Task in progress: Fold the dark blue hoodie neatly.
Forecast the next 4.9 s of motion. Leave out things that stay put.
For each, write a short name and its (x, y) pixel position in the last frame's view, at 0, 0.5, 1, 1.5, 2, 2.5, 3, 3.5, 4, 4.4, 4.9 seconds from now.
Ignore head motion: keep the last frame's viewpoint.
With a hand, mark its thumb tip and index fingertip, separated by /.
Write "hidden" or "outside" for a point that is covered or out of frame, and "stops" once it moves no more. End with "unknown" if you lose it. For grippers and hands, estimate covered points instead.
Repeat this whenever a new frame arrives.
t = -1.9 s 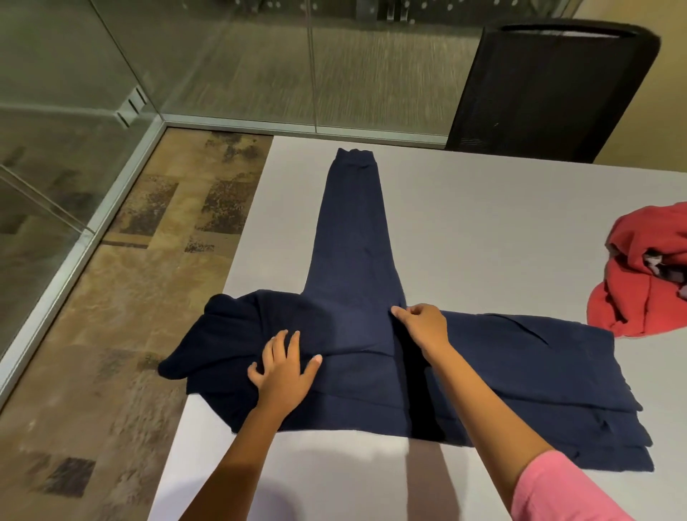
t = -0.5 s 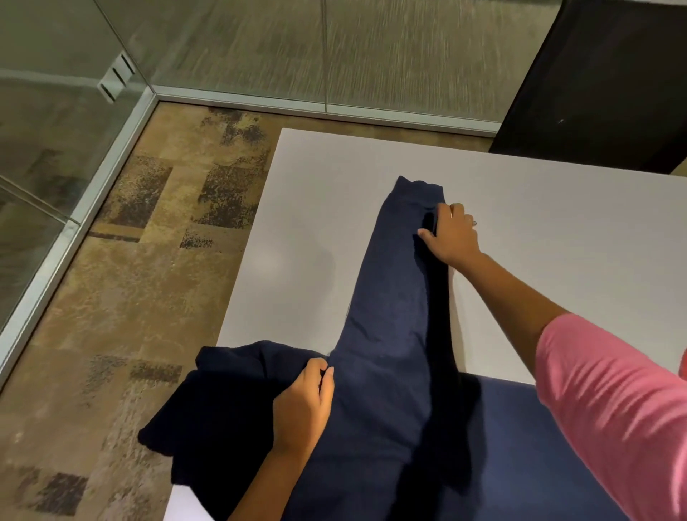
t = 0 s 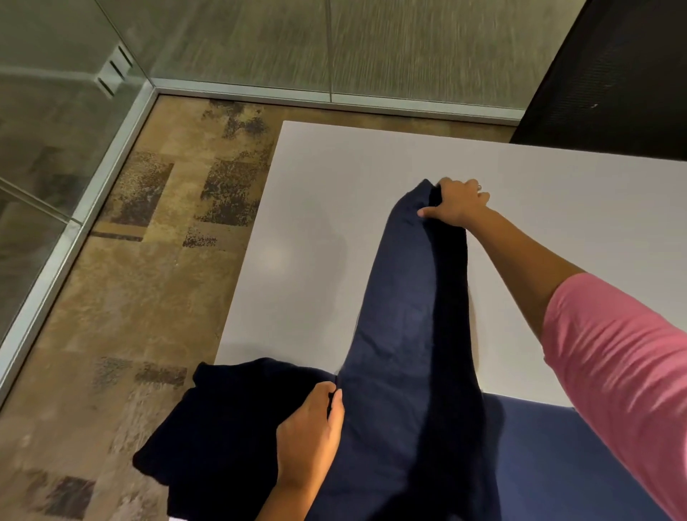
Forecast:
dark blue hoodie: (403, 440) (429, 469) outside outside outside outside outside outside outside outside outside
left hand: (338, 393)/(337, 405) (344, 392)/(332, 397) (352, 443)/(353, 423) (352, 503)/(356, 488) (376, 476)/(399, 494) outside outside/(509, 479) outside outside (381, 457)/(349, 411) (351, 426)/(336, 446)
right hand: (419, 215)/(444, 193) (465, 238)/(473, 213) outside unknown

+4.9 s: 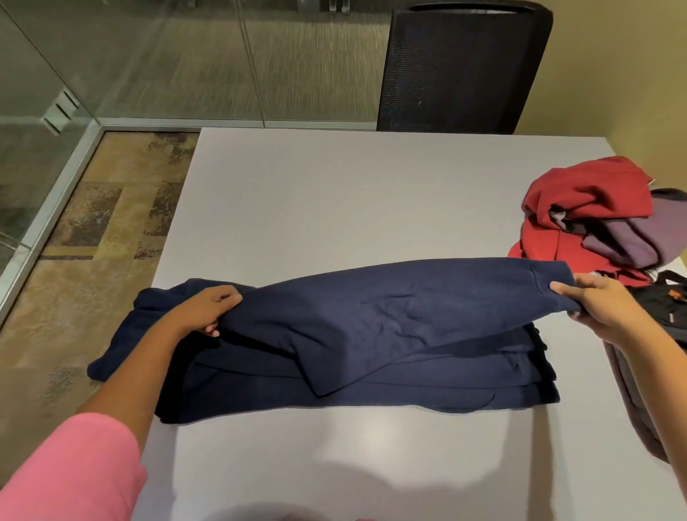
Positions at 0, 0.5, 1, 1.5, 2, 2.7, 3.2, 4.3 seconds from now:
dark blue hoodie: (338, 338) (334, 344) (331, 345) (332, 349) (318, 344) (299, 345) stops
left hand: (240, 296)/(232, 311) (252, 313)/(244, 314) (307, 357)/(290, 375) (242, 344)/(250, 343) (248, 312)/(247, 310) (244, 315)/(247, 312) (239, 307)/(241, 307) (200, 310)/(203, 308)
right hand: (552, 288)/(552, 285) (530, 313)/(543, 308) (546, 322)/(552, 324) (443, 341)/(443, 330) (320, 373)/(338, 377) (311, 375)/(315, 379) (321, 393)/(322, 392) (313, 398)/(335, 421)

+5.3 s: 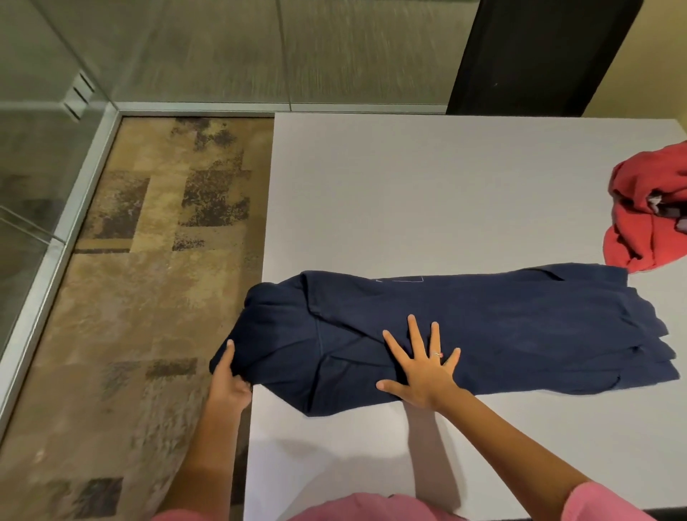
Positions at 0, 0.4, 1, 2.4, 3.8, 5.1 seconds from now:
dark blue hoodie: (445, 328) (443, 329) (476, 321) (493, 336) stops
left hand: (231, 341)/(243, 341) (202, 325)/(209, 317) (442, 315)/(421, 259) (432, 319)/(405, 291) (463, 347)/(441, 329) (346, 323)/(329, 302)
right hand: (378, 383)/(386, 332) (376, 387)/(386, 332) (463, 292)/(434, 305) (457, 254)/(464, 257) (469, 319)/(462, 314) (497, 297)/(493, 303)

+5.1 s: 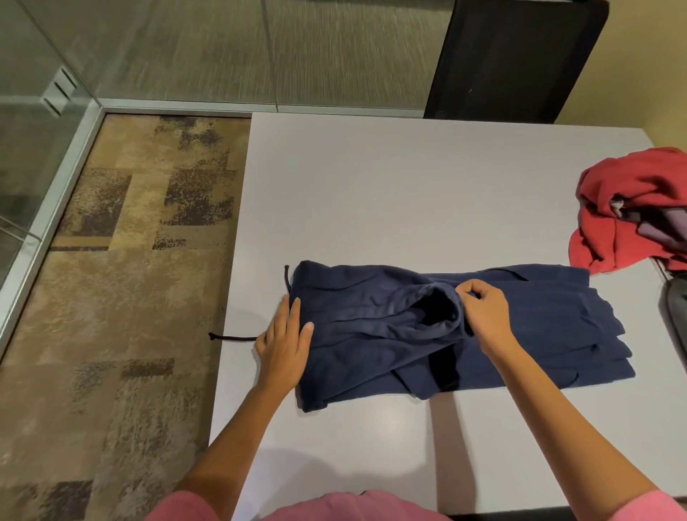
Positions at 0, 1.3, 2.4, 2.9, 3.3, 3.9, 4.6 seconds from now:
left hand: (309, 319)/(295, 299) (309, 268)/(317, 272) (348, 362)/(316, 310) (308, 335)/(294, 304) (292, 342)/(291, 329) (254, 316)/(251, 323) (335, 301)/(329, 274)
right hand: (458, 295)/(453, 300) (332, 398)/(341, 396) (459, 303)/(453, 301) (428, 333)/(429, 298) (377, 368)/(383, 322) (372, 361)/(380, 324) (370, 314)/(368, 313)

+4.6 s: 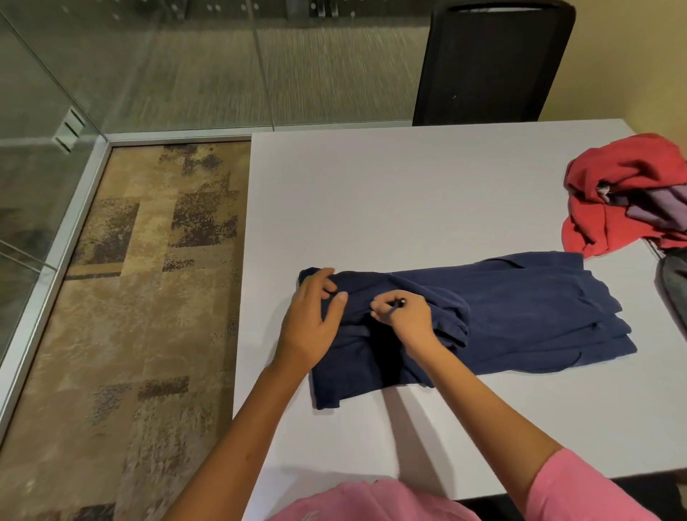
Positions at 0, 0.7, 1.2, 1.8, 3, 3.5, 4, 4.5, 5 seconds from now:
dark blue hoodie: (456, 322) (456, 321) (456, 319) (407, 327) (405, 328) (415, 326) (486, 321) (505, 312) (419, 320)
left hand: (341, 293)/(334, 269) (355, 342)/(336, 319) (324, 319)/(309, 325) (261, 326)/(243, 326) (395, 319)/(372, 310) (399, 316)/(378, 303) (465, 342)/(459, 318) (478, 327)/(474, 299) (351, 342)/(325, 312)
right hand: (375, 307)/(373, 306) (386, 337)/(391, 315) (386, 351)/(390, 313) (368, 355)/(371, 347) (533, 301)/(540, 315) (544, 302)/(539, 304) (621, 285)/(625, 286) (597, 228)/(605, 236) (421, 269)/(436, 268)

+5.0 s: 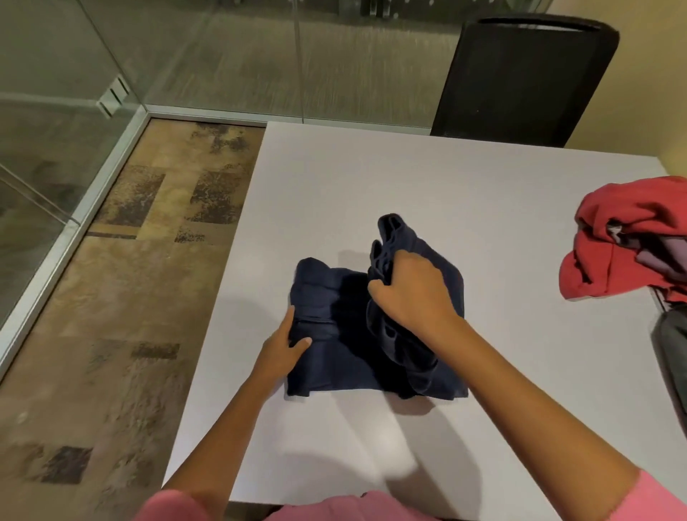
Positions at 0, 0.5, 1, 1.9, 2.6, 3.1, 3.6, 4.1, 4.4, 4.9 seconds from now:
dark blue hoodie: (376, 328) (364, 328) (359, 331) (356, 331) (358, 331) (342, 328) (336, 329) (337, 321) stops
left hand: (311, 338)/(293, 304) (278, 307)/(291, 308) (320, 331)/(288, 307) (267, 264)/(266, 278) (318, 293)/(305, 300) (281, 284)/(279, 281) (320, 318)/(323, 296) (319, 309)/(321, 288) stops
right hand: (377, 276)/(392, 278) (293, 318)/(303, 314) (387, 313)/(393, 298) (375, 320)/(394, 293) (375, 320)/(394, 293) (358, 319)/(379, 295) (348, 327)/(362, 308) (349, 317)/(363, 297) (352, 311)/(365, 288) (405, 388)/(414, 364)

